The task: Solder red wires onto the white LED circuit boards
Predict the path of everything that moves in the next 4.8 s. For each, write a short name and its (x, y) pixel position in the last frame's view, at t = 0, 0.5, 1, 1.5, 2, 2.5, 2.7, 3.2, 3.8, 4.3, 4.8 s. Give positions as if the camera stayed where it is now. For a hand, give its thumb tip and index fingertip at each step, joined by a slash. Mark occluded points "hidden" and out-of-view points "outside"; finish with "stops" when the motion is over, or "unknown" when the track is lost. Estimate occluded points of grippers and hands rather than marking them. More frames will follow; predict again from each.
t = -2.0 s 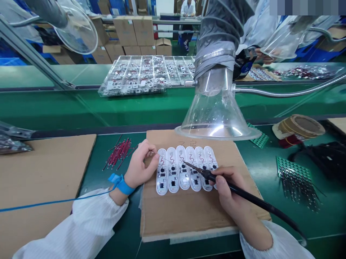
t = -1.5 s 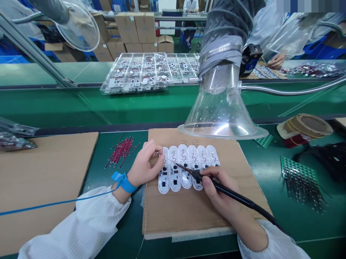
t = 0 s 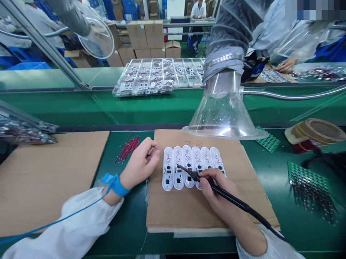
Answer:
black soldering iron: (220, 191) (215, 186) (209, 186) (210, 187) (203, 186) (206, 189) (217, 192) (221, 204) (288, 232) (298, 237) (294, 237)
thin silver solder wire: (157, 150) (153, 159) (156, 159) (154, 159) (154, 160) (152, 159) (152, 159) (196, 192) (176, 206) stops
left hand: (157, 150)/(158, 155) (154, 159)/(152, 161) (155, 160)/(154, 162) (153, 159)/(152, 162) (153, 160)/(152, 163) (152, 158)/(151, 162) (153, 159)/(151, 162) (199, 194)/(195, 196) (192, 170)/(194, 175) (192, 175)/(194, 180) (194, 176)/(195, 181)
right hand: (201, 177)/(200, 178) (200, 172)/(199, 174) (193, 173)/(192, 175) (196, 176)/(195, 176) (188, 175)/(187, 177) (192, 177)/(191, 179) (205, 182)/(202, 178) (210, 192)/(205, 196) (265, 216)/(271, 206) (274, 218)/(270, 218) (266, 216)/(264, 216)

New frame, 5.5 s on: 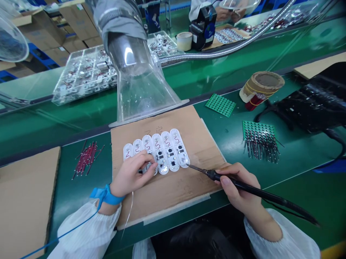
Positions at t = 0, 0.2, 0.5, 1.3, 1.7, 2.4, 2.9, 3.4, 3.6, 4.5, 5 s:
black soldering iron: (238, 184) (238, 184) (235, 184) (230, 183) (224, 184) (224, 183) (223, 183) (220, 184) (220, 184) (212, 181) (212, 182)
thin silver solder wire: (132, 197) (133, 197) (133, 197) (133, 195) (133, 196) (132, 196) (132, 197) (132, 196) (132, 197) (120, 200) (124, 200)
left hand: (154, 161)/(154, 166) (154, 162)/(154, 166) (154, 161)/(154, 166) (149, 159)/(149, 164) (151, 160)/(151, 165) (153, 160)/(152, 165) (153, 160)/(152, 165) (152, 160)/(152, 165) (152, 160)/(152, 165) (131, 165)/(129, 167) (142, 166)/(141, 170)
right hand: (219, 175)/(218, 175) (218, 175)/(217, 174) (215, 176)/(215, 175) (213, 175)/(211, 174) (208, 176)/(207, 177) (208, 178)/(207, 176) (209, 178)/(207, 176) (206, 179)/(205, 176) (207, 180)/(204, 176) (199, 174)/(196, 174) (200, 173)/(197, 175)

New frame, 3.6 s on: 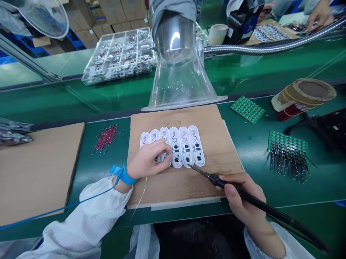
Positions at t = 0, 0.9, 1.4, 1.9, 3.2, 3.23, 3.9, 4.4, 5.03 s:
black soldering iron: (237, 191) (230, 187) (230, 188) (228, 187) (222, 189) (222, 189) (215, 188) stops
thin silver solder wire: (146, 183) (135, 183) (139, 184) (139, 184) (138, 186) (138, 186) (134, 184) stops
left hand: (169, 153)/(168, 157) (148, 153)/(147, 154) (158, 156)/(157, 160) (159, 157)/(159, 161) (159, 158)/(159, 161) (159, 158)/(159, 162) (151, 154)/(149, 158) (154, 156)/(153, 159) (154, 156)/(152, 161)
right hand: (222, 184)/(219, 180) (215, 176)/(211, 176) (217, 175)/(212, 176) (215, 176)/(211, 177) (207, 179)/(205, 177) (206, 179)/(205, 177) (200, 177)/(198, 176) stops

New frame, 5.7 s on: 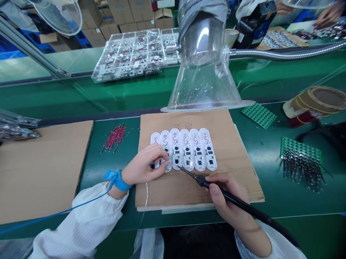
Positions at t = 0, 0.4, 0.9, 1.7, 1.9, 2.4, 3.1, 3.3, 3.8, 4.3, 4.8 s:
black soldering iron: (224, 194) (222, 194) (225, 192) (215, 193) (214, 192) (214, 193) (211, 191) (211, 190) (206, 192) (218, 189) (216, 193)
thin silver solder wire: (147, 187) (147, 187) (144, 187) (132, 189) (133, 189) (132, 190) (132, 190) (130, 191) (130, 191) (123, 183) (125, 185)
white oval LED circuit board: (155, 139) (155, 139) (155, 139) (155, 139) (155, 139) (155, 139) (155, 139) (155, 139) (155, 139) (155, 139) (158, 153)
left hand: (165, 159)/(165, 164) (165, 160)/(165, 164) (158, 155)/(159, 159) (154, 163)/(153, 165) (155, 164)/(153, 166) (156, 165)/(154, 168) (156, 166)/(154, 168) (156, 166)/(153, 169) (156, 166)/(153, 169) (145, 153)/(144, 155) (150, 158)/(149, 159)
right hand: (209, 183)/(207, 182) (207, 183)/(205, 180) (211, 184)/(208, 179) (202, 184)/(200, 182) (200, 184)/(198, 181) (201, 184)/(199, 181) (199, 184)/(197, 181) (199, 185)/(197, 180) (193, 187)/(192, 182) (209, 180)/(203, 178) (204, 183)/(201, 182)

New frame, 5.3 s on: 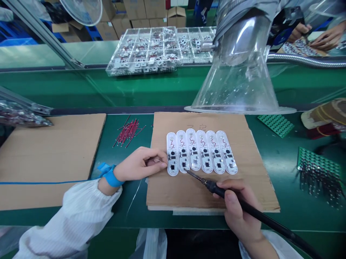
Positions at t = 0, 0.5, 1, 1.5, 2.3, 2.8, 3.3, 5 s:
black soldering iron: (235, 201) (226, 201) (226, 201) (222, 200) (219, 202) (217, 201) (263, 191) hidden
thin silver solder wire: (139, 184) (139, 187) (139, 187) (139, 187) (137, 187) (136, 188) (149, 141) (126, 134)
brown cardboard sheet with handwriting: (207, 158) (207, 158) (207, 158) (207, 158) (207, 158) (207, 158) (207, 158) (181, 170)
left hand: (165, 164)/(163, 166) (164, 165)/(160, 166) (164, 165)/(160, 166) (162, 165)/(159, 167) (162, 165)/(159, 168) (162, 165)/(158, 168) (150, 140)/(147, 141) (129, 138)/(134, 141)
right hand: (223, 190)/(218, 187) (213, 190)/(209, 188) (213, 190)/(210, 187) (209, 191)/(206, 188) (204, 193)/(202, 189) (202, 194)/(201, 188) (247, 182)/(237, 176) unknown

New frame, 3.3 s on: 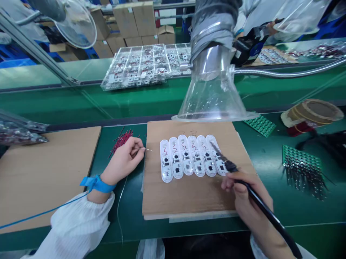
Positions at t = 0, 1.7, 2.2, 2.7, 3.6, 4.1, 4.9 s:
black soldering iron: (248, 189) hidden outside outside (257, 132) (254, 130) (254, 131)
thin silver solder wire: (143, 149) (120, 144) (150, 152) (184, 161) (213, 173) (216, 174) (217, 173)
brown cardboard sheet with handwriting: (197, 168) (176, 176) (189, 176) (205, 176) stops
left hand: (143, 148)/(141, 149) (124, 148)/(129, 151) unknown

